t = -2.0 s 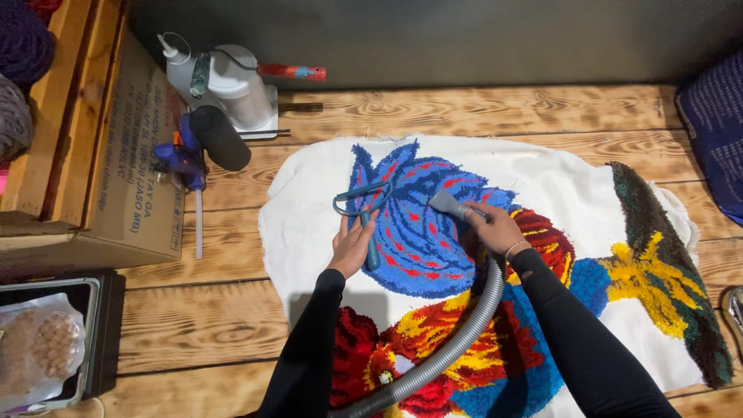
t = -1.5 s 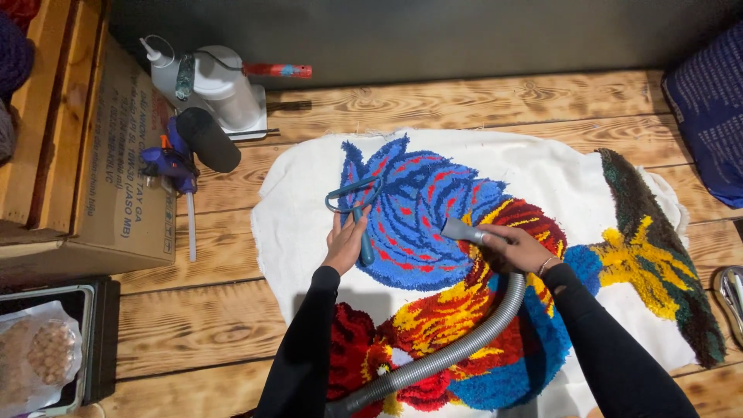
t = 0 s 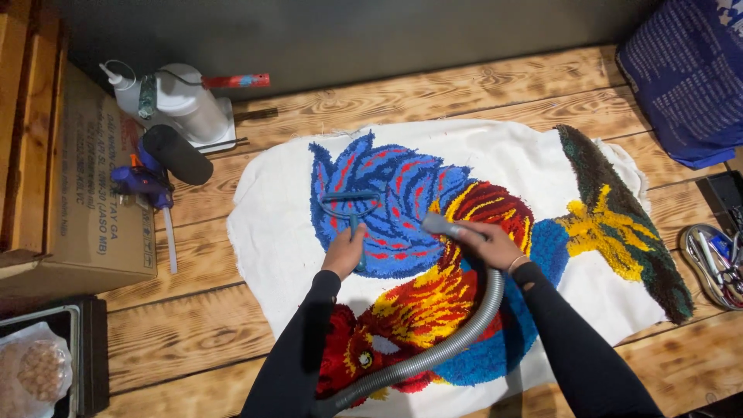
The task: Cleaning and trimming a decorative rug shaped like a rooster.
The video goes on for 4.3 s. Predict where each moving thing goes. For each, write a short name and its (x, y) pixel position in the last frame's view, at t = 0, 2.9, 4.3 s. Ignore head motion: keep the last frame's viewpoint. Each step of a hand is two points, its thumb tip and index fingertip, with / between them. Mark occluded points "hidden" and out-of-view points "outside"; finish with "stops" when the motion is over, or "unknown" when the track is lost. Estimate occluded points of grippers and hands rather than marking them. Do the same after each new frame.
red handheld vacuum with grey hose: (432, 358) (295, 393) (385, 329)
teal lint scraper: (352, 214) (367, 215) (367, 215)
left hand: (363, 225)/(362, 244) outside (354, 314)/(330, 324)
right hand: (460, 237)/(451, 227) (460, 188)/(463, 181) (445, 166)/(441, 138)

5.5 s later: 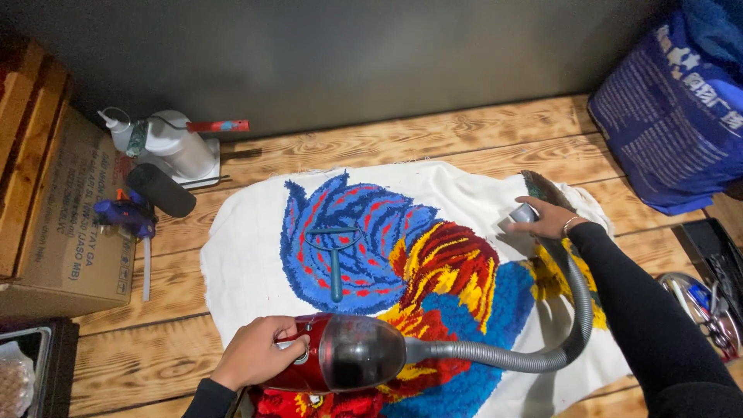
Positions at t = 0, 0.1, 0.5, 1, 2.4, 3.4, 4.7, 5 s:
red handheld vacuum with grey hose: (346, 352) (347, 354) (391, 336) (468, 297) (471, 275) (421, 308) outside outside
left hand: (306, 341)/(280, 349) (301, 340)/(277, 345) (339, 320)/(318, 325) (427, 285)/(406, 302) (425, 267)/(409, 287) (379, 326)/(371, 340) outside outside
right hand: (510, 230)/(520, 204) (542, 254)/(550, 221) (663, 255)/(674, 242) (650, 213)/(640, 213) (557, 160)/(556, 155) (554, 147)/(555, 152) (376, 173)/(373, 155) (418, 242)/(408, 238)

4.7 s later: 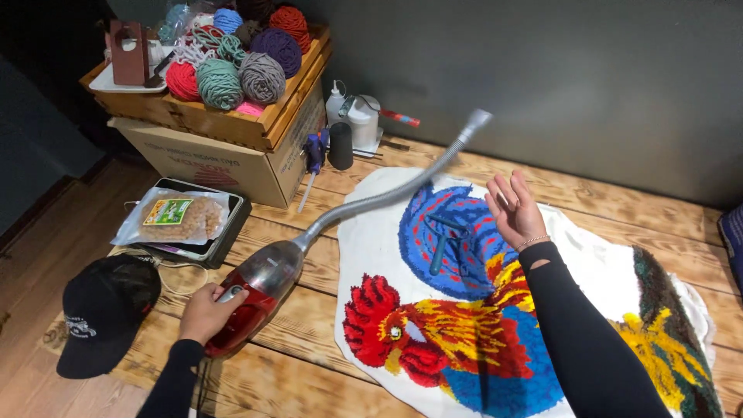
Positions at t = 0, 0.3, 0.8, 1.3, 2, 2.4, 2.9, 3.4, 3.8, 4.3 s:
small black-handled scissors: hidden hidden outside outside outside outside (614, 385) (560, 367) (545, 363) (544, 362)
left hand: (246, 292)/(225, 305) (249, 286)/(229, 298) (388, 303)/(377, 280) (483, 373)/(474, 326) (511, 377)/(487, 319) (511, 378)/(484, 324) (512, 382)/(478, 326) (513, 384)/(479, 327) (531, 396)/(493, 336) (531, 397)/(493, 336)
right hand: (517, 182)/(515, 173) (525, 254)/(514, 252) (569, 361)/(559, 357) (634, 398)/(627, 386) outside outside (620, 406)/(629, 390) (571, 393)/(575, 372) (555, 387)/(557, 369) (556, 388)/(559, 373)

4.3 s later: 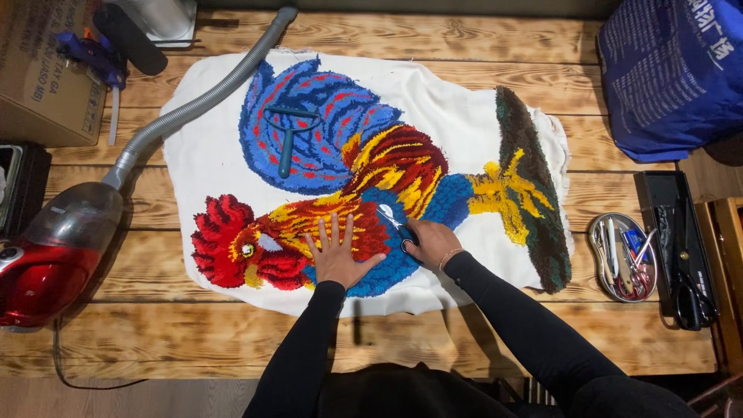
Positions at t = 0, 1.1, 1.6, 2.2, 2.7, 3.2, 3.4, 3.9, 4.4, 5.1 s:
small black-handled scissors: (397, 224) (390, 218) (386, 215) (413, 220) (414, 218) (412, 222) (414, 224) (411, 221) (405, 222) (420, 221)
right hand: (406, 244)/(410, 230) (401, 234)/(403, 222) (398, 230)/(399, 216) (418, 238)/(425, 216) (423, 235)/(428, 215) (423, 237)/(423, 222) (425, 242)/(429, 223) (423, 236)/(423, 222) (416, 237)/(416, 225) (432, 238)/(433, 226)

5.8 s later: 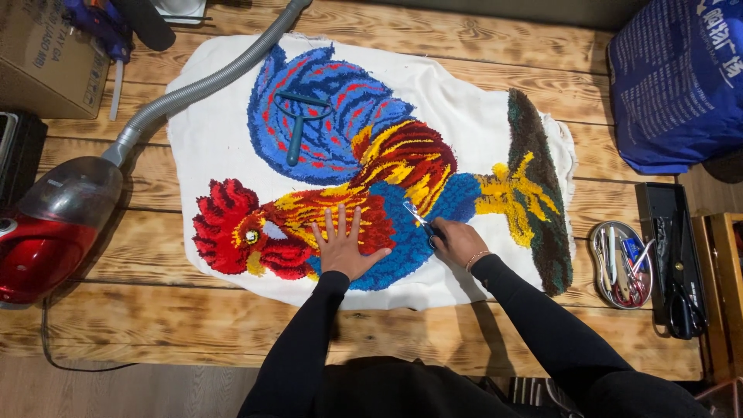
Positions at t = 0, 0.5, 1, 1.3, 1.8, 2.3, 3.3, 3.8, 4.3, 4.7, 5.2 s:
small black-handled scissors: (423, 222) (418, 211) (407, 207) (408, 207) (406, 202) (404, 195) (394, 194) (390, 193) (398, 200) (396, 199) (390, 196)
right hand: (434, 240)/(437, 228) (428, 227)/(429, 213) (417, 223)/(418, 211) (416, 227)/(422, 209) (416, 219)/(419, 203) (414, 208)/(415, 196) (404, 211)/(407, 196) (401, 212)/(404, 192) (405, 220)/(412, 200) (407, 213)/(408, 200) (400, 211)/(400, 197)

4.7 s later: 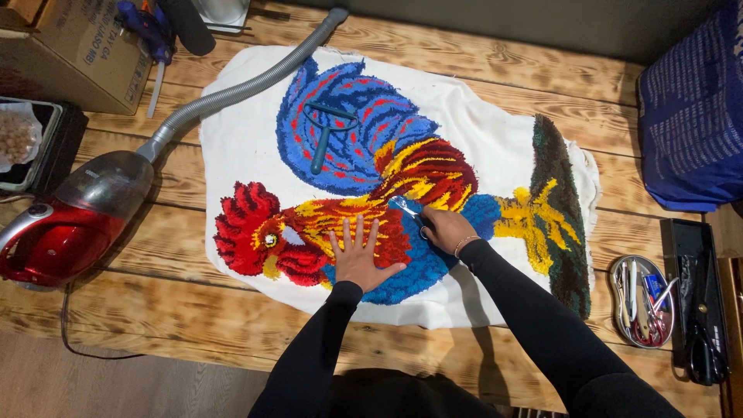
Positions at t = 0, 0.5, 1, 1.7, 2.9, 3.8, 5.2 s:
small black-handled scissors: (413, 215) (407, 212) (407, 213) (406, 212) (410, 220) (406, 216) (398, 218)
left hand: (405, 268)/(374, 218) (405, 268)/(374, 218) (405, 267)/(374, 218) (405, 267)/(374, 218) (406, 267)/(375, 218) (368, 263)/(339, 218) (365, 263)/(334, 219)

